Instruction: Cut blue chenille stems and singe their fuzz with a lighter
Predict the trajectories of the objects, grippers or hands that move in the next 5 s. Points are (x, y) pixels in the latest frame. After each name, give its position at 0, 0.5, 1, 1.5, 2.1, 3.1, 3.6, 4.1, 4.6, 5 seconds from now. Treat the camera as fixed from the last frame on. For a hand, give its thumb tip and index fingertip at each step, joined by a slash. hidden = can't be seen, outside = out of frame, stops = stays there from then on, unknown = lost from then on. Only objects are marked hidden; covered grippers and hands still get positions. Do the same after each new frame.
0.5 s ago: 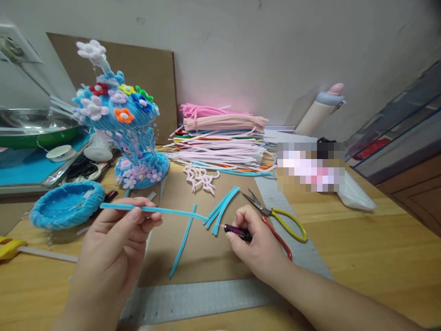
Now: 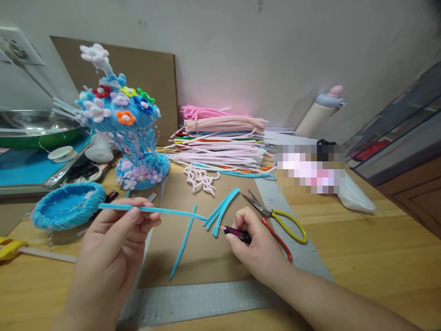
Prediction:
black and purple lighter: (238, 234) (243, 230) (248, 225) (254, 218) (242, 217) (230, 248) (234, 241) (236, 234) (243, 229) (239, 232)
blue chenille stem: (154, 210) (155, 212) (173, 236) hidden hidden (174, 230) stops
blue chenille stem: (219, 208) (219, 208) (219, 208) (223, 206) (222, 205) (194, 232) (187, 226) (157, 215) stops
left hand: (141, 207)/(137, 205) (143, 202)/(141, 200) (182, 213)/(180, 210) (222, 203)/(218, 200) (229, 208)/(223, 203) (194, 229)/(192, 228) (177, 218)/(175, 217) (148, 211)/(144, 210) (144, 210)/(141, 208) (143, 210)/(138, 208)

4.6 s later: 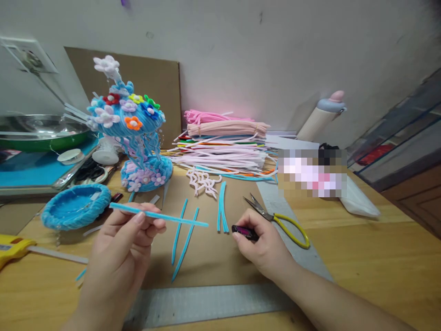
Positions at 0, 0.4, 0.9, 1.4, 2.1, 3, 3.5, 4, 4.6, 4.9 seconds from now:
black and purple lighter: (245, 233) (241, 235) (240, 238) (241, 235) (245, 226) (252, 222) (248, 216) (237, 245) (231, 246) (233, 242)
blue chenille stem: (160, 216) (159, 216) (159, 216) (156, 214) (172, 239) (173, 236) stops
blue chenille stem: (219, 209) (219, 209) (219, 209) (219, 209) (219, 209) (221, 209) (224, 209) (216, 231) (199, 234) (193, 226)
left hand: (149, 211)/(146, 210) (149, 212)/(144, 210) (147, 211)/(145, 210) (142, 210)/(141, 208) (181, 214)/(173, 215) (223, 204)/(219, 203) (228, 208)/(223, 209) (219, 226)/(211, 224) (192, 225)/(189, 222) (186, 221)/(185, 217)
right hand: (233, 233)/(240, 234) (230, 239)/(237, 238) (230, 240)/(235, 239) (231, 239)/(236, 238) (245, 213)/(244, 227) (255, 206)/(244, 219) (240, 218)/(236, 210) (223, 250)/(229, 256) (219, 255)/(227, 260) (225, 246)/(229, 255)

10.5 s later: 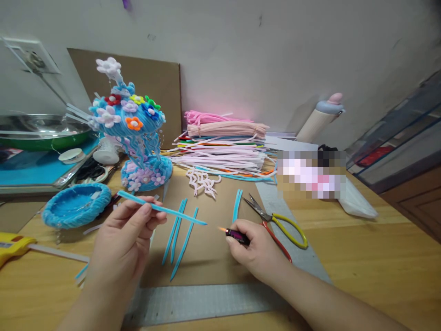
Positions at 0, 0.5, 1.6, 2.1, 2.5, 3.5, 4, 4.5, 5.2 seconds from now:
black and purple lighter: (238, 236) (239, 234) (238, 237) (237, 237) (243, 233) (268, 207) (264, 209) (258, 202) (239, 247)
blue chenille stem: (163, 209) (163, 210) (166, 211) (166, 214) (172, 219) (223, 232) stops
blue chenille stem: (235, 208) (235, 208) (235, 208) (235, 208) (235, 208) (238, 215) (241, 207) (237, 204) (196, 228)
blue chenille stem: (237, 208) (237, 208) (237, 208) (237, 208) (237, 208) (237, 208) (237, 208) (247, 211) (248, 199)
left hand: (152, 205)/(148, 204) (155, 203)/(150, 206) (157, 202)/(151, 206) (158, 202)/(154, 210) (170, 206)/(165, 211) (244, 206)/(236, 204) (242, 199)/(238, 206) (237, 194)/(233, 200) (204, 224)/(195, 224)
right hand: (230, 239)/(238, 246) (228, 233)/(239, 244) (229, 237)/(236, 247) (227, 237)/(236, 247) (232, 233)/(240, 243) (267, 193)/(261, 207) (263, 192)/(256, 205) (244, 210)/(250, 205) (219, 251)/(221, 263)

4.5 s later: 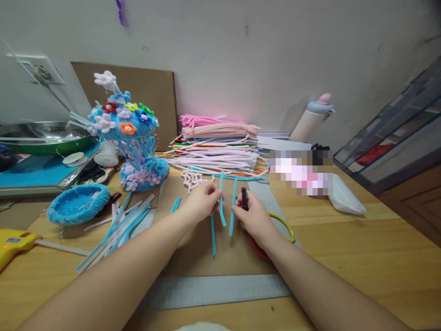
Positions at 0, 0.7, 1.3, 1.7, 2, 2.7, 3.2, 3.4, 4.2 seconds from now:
black and purple lighter: (245, 200) (222, 240) (225, 232) (230, 233) (229, 222) (230, 223) (229, 226) stops
blue chenille stem: (221, 200) (180, 221) (172, 219) (172, 215) (159, 207) stops
blue chenille stem: (234, 208) (234, 196) stops
left hand: (225, 192)/(221, 198) (190, 219)/(183, 219) (178, 218)/(175, 215) (169, 209)/(168, 210) (157, 205)/(154, 204) (152, 210)/(149, 206) (152, 210)/(148, 206) (152, 210)/(149, 207) (155, 210)/(152, 207)
right hand: (231, 207)/(238, 202) (203, 243)/(206, 255) (207, 233)/(206, 252) (211, 232)/(211, 249) (218, 222)/(226, 226) (223, 226)/(232, 220) (222, 230)/(231, 223) stops

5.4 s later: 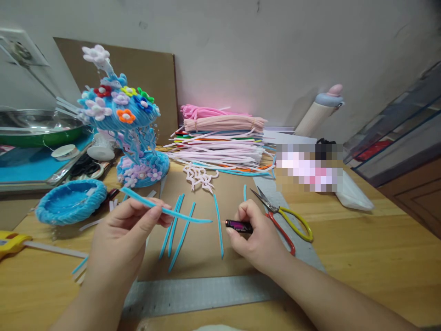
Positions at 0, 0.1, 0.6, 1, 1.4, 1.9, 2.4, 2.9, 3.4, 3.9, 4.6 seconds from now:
black and purple lighter: (239, 226) (239, 226) (237, 226) (238, 226) (237, 225) (238, 214) (251, 211) (249, 212) (238, 250) (242, 220) (240, 223)
blue chenille stem: (166, 211) (164, 211) (163, 209) (161, 212) (160, 212) (166, 212) (205, 235) stops
blue chenille stem: (245, 193) (245, 193) (245, 193) (245, 193) (245, 193) (245, 193) (247, 208) (240, 203) (208, 249) (171, 210) (173, 211)
left hand: (159, 207)/(157, 207) (159, 207)/(156, 208) (159, 210)/(158, 205) (165, 212)/(162, 208) (163, 212)/(160, 207) (164, 207)/(161, 202) (210, 220)/(209, 213) (202, 221)/(200, 220) (191, 226)/(192, 225) (150, 202)/(153, 195) (150, 201)/(152, 196)
right hand: (230, 229)/(241, 222) (228, 228)/(239, 222) (225, 228)/(235, 226) (229, 230)/(236, 227) (228, 229)/(235, 226) (240, 210)/(242, 216) (249, 211)/(253, 215) (244, 216)/(245, 221) (222, 258)/(228, 261) (230, 223)/(239, 214) (232, 228)/(242, 220)

